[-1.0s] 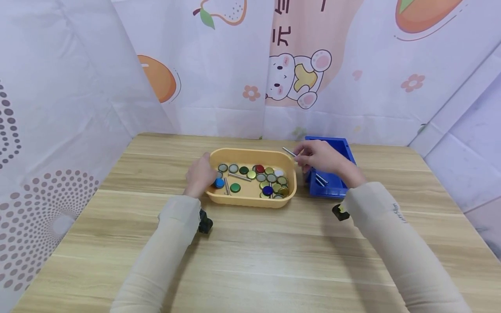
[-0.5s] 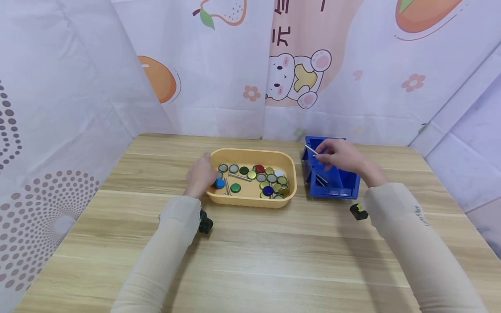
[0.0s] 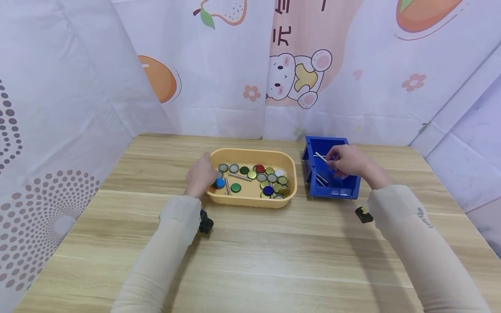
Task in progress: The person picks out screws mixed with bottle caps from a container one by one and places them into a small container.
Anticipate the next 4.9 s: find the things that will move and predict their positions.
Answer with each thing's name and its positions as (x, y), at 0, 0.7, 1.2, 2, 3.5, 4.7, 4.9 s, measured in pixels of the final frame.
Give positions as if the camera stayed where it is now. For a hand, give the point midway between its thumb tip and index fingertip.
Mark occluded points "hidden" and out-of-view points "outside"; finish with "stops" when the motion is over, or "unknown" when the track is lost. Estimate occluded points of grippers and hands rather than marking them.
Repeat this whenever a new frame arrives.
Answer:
long silver screw: (228, 186) (228, 186) (228, 186) (228, 186) (238, 184) stops
right hand: (333, 163) (327, 158) (304, 159) (249, 174) (244, 191) (251, 190) (251, 190)

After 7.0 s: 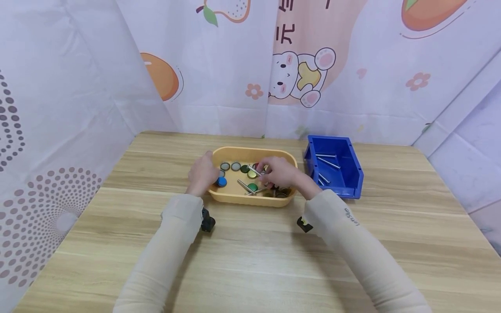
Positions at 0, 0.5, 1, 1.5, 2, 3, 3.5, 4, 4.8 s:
long silver screw: (255, 171) (267, 166) (288, 149) (317, 149) (327, 157) (329, 173) stops
right hand: (263, 177) (273, 171) (295, 154) (324, 154) (339, 162) (316, 154) (291, 164) (261, 179) (256, 191)

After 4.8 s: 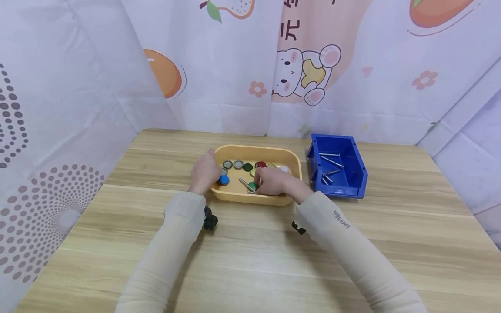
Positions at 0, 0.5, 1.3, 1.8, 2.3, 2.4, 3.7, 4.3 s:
long silver screw: (247, 185) (247, 188) (252, 187) (254, 182) (257, 178) (257, 176) (290, 150) (322, 144)
right hand: (259, 190) (254, 189) (262, 188) (263, 187) (265, 185) (266, 184) (299, 156) (331, 150)

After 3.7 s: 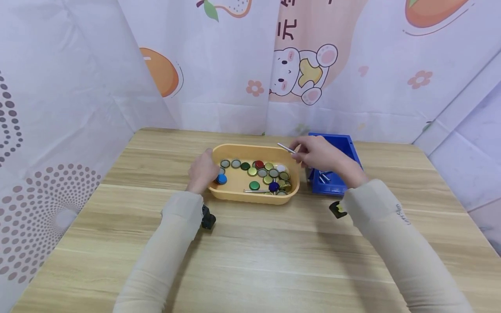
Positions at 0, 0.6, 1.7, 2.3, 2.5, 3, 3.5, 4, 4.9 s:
long silver screw: (287, 149) (319, 143) hidden hidden hidden (331, 160) stops
right hand: (297, 155) (328, 149) (334, 151) (307, 144) (283, 159) (257, 190) (264, 190) (272, 191) (267, 186)

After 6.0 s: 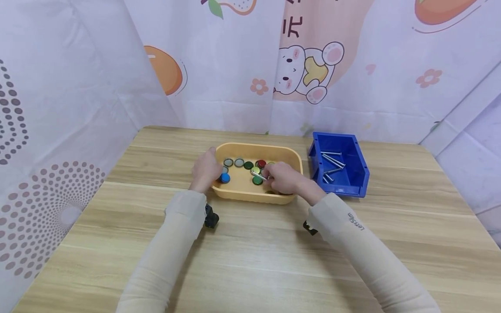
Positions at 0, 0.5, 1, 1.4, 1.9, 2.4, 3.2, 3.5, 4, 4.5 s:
long silver screw: (260, 177) (263, 169) (268, 159) (277, 153) (305, 134) (330, 138) (326, 158) (327, 164) stops
right hand: (270, 182) (271, 179) (275, 168) (284, 161) (312, 144) (337, 146) (342, 161) (342, 157) (326, 144) (292, 160)

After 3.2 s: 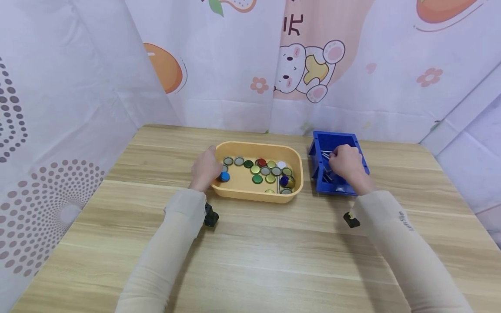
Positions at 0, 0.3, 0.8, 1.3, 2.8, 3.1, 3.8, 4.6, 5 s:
long silver screw: (278, 184) (278, 184) (278, 184) (278, 184) hidden hidden hidden (272, 176) (268, 180)
right hand: (342, 161) (342, 156) (326, 143) (292, 159) (280, 186) (284, 187) (287, 188) (282, 180) (280, 183)

